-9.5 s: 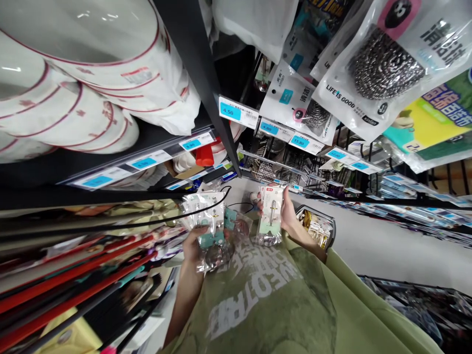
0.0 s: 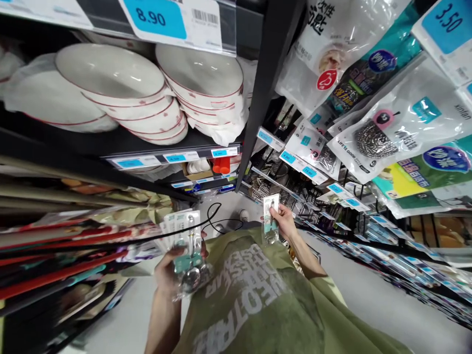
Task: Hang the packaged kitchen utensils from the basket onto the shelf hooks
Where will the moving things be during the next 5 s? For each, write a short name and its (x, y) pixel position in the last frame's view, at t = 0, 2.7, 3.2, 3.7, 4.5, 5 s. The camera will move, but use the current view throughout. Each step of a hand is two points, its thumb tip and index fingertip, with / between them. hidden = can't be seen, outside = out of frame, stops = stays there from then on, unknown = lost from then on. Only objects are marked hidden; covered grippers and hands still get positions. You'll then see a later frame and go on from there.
bunch of packaged utensils: (186, 251) (190, 239) (192, 241) (195, 247) (174, 267) (163, 271)
left hand: (183, 251)/(198, 236) (195, 245)/(194, 225) (187, 238)/(203, 224) (196, 245)/(208, 230) (177, 252)/(187, 250) (164, 261)/(182, 244)
right hand: (269, 210)/(270, 208) (299, 156)/(300, 151) unknown

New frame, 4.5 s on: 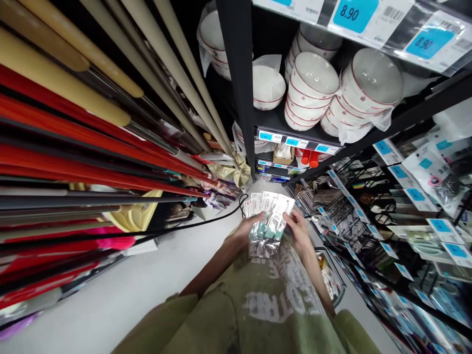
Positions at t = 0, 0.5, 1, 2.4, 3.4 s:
bunch of packaged utensils: (262, 224) (254, 223) (253, 228) (250, 214) (248, 207)
packaged utensil with white and teal card: (277, 222) (276, 225) (274, 227) (269, 227) (264, 232)
left hand: (264, 214)/(268, 217) (259, 216)/(268, 210) (259, 220)/(264, 215) (259, 210)/(263, 202) (254, 214)/(262, 199)

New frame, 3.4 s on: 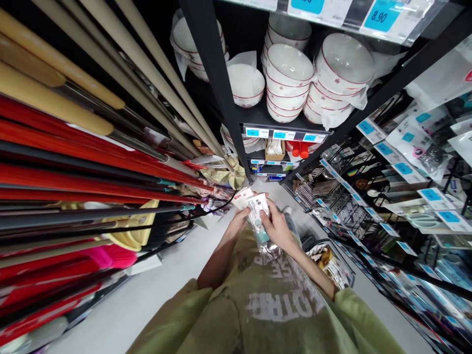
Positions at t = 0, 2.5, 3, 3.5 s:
bunch of packaged utensils: (244, 204) (261, 204) (287, 204) hidden
packaged utensil with white and teal card: (263, 224) (280, 234) (309, 221) (354, 185)
left hand: (250, 208)/(258, 194) (276, 203)/(270, 197) (303, 203)/(296, 196) unknown
right hand: (261, 212)/(259, 198) (281, 200)/(280, 206) (324, 189)/(318, 195) (374, 170)/(363, 173)

